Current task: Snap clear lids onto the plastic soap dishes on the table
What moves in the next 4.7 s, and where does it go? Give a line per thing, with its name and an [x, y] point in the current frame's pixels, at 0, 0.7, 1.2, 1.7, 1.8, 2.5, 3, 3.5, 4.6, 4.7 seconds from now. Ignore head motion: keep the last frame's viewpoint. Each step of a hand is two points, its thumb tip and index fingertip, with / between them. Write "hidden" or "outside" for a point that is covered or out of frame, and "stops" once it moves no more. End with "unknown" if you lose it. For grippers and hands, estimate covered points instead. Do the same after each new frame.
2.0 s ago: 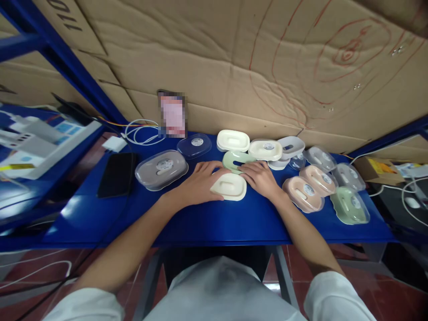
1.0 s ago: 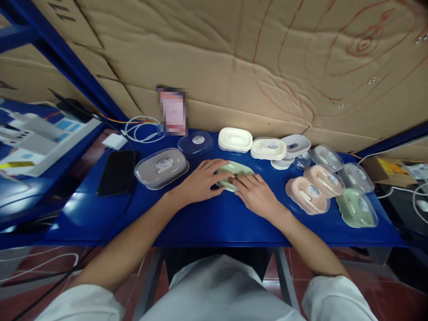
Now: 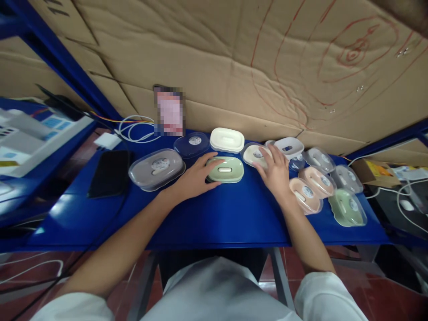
green slotted soap dish tray: [225, 169] [221, 174] [219, 177] [217, 162] [216, 162] [233, 147] stops
clear lid with sticker: [257, 155] [224, 170] [221, 174] [218, 159] [218, 158] [234, 144] stops
cream soap dish base: [255, 158] [259, 166] stops
cream soap dish base: [227, 138] [227, 138] [227, 138] [248, 150] [246, 169] [231, 190] [232, 189] hidden [228, 177] [229, 178]
grey slotted soap dish tray: hidden hidden hidden [229, 139] [229, 139] [230, 139] [233, 177] [224, 172] [228, 176] [228, 176]
left hand: [219, 182]/[224, 162] [221, 187]/[224, 158] [215, 189]/[222, 164] [215, 173]/[218, 153] [214, 171]/[220, 154] [224, 206]/[233, 191] [219, 192]/[228, 179] [215, 185]/[217, 176] [208, 163]/[206, 152] [206, 159]/[206, 150]
right hand: [257, 161]/[259, 150] [236, 184]/[226, 170] [239, 159]/[232, 145] [256, 161]/[251, 150] [258, 179]/[250, 166] [240, 146]/[236, 142] [241, 195]/[234, 187] [229, 189]/[222, 180] [233, 193]/[232, 183] [235, 191]/[231, 184]

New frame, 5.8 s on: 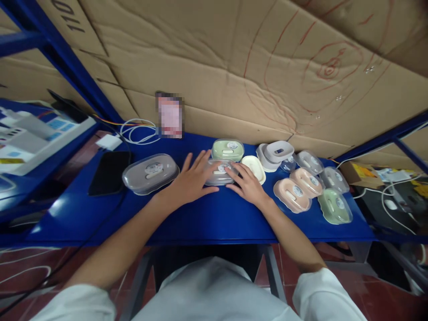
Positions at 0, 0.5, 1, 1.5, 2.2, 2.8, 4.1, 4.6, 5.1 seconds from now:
cream soap dish base: [255, 168] [247, 173] [245, 176] [241, 177] [240, 194] [228, 188] hidden hidden hidden
grey slotted soap dish tray: [220, 174] [218, 173] [220, 163] [215, 162] stops
clear lid with sticker: [220, 170] [219, 170] [220, 160] [216, 159] stops
grey soap dish with lid: [150, 173] [181, 163] [186, 150] [181, 147] stops
grey slotted soap dish tray: [279, 151] [279, 151] [274, 154] [244, 174] [241, 193] [229, 187] [225, 190] [198, 145] [215, 145]
grey slotted soap dish tray: [266, 159] [266, 159] [266, 159] [266, 159] [266, 159] [266, 159] [266, 159] [264, 156] [256, 161]
cream soap dish base: hidden hidden hidden [263, 156] [263, 156] [263, 156] [263, 156] [263, 157] [255, 162]
clear lid with sticker: [288, 164] [288, 164] [288, 164] [288, 164] [288, 164] [285, 157] [225, 186] [198, 142] [216, 142]
left hand: [215, 184]/[217, 163] [211, 186]/[208, 162] [220, 175]/[223, 159] [229, 207]/[240, 204] [226, 202]/[233, 195] [220, 203]/[218, 196] [214, 202]/[224, 178] [197, 158]/[187, 135] [214, 157]/[207, 134]
right hand: [228, 184]/[225, 167] [238, 178]/[246, 173] [259, 160]/[260, 153] [237, 179]/[239, 165] [249, 199]/[239, 185] [276, 153]/[288, 153] [230, 199]/[224, 179] [250, 171]/[257, 161] [231, 179]/[229, 164]

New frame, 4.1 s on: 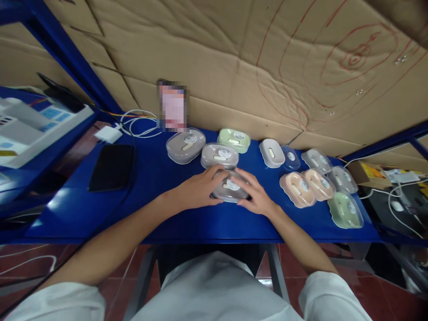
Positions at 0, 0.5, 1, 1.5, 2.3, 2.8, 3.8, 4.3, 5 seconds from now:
grey slotted soap dish tray: [231, 188] [204, 141] [222, 141] [219, 135] stops
grey slotted soap dish tray: [272, 152] [271, 154] [264, 160] [264, 160] [246, 187] [242, 181] [259, 164] [233, 182] [225, 186]
cream soap dish base: [272, 153] [271, 155] [264, 161] [265, 161] [246, 186] [240, 197] [222, 188] [230, 193] [226, 188]
clear lid with sticker: [231, 185] [205, 137] [223, 137] [220, 132] stops
clear lid with sticker: [290, 158] [290, 158] [290, 158] [290, 158] [291, 157] [288, 156] [288, 156] [288, 156] [274, 163]
left hand: [220, 200]/[231, 176] [203, 154]/[194, 129] [221, 154]/[214, 129] [222, 163]/[227, 147] [237, 208]/[240, 193] [229, 193]/[235, 186] [208, 196]/[207, 196] [222, 198]/[233, 182] [213, 199]/[223, 185]
right hand: [237, 199]/[231, 177] [257, 170]/[264, 160] [238, 177]/[235, 162] [260, 160]/[264, 151] [270, 162]/[278, 152] [241, 195]/[235, 187] [270, 162]/[268, 152] [238, 197]/[227, 191] [263, 167]/[272, 159]

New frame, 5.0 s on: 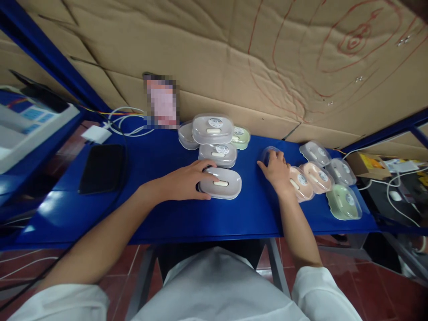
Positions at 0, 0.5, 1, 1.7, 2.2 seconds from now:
grey slotted soap dish tray: [221, 183] [223, 189] [220, 186] [222, 189] [232, 196]
clear lid with sticker: [271, 157] [221, 186] [219, 182] [220, 187] [231, 195]
left hand: [209, 196]/[219, 181] [212, 200]/[226, 167] [214, 199]/[226, 167] [216, 204]/[226, 171] [224, 209]/[236, 177]
right hand: [260, 161]/[268, 152] [235, 202]/[219, 195] [224, 200]/[215, 178] [225, 202]/[212, 188] [232, 212]/[226, 195]

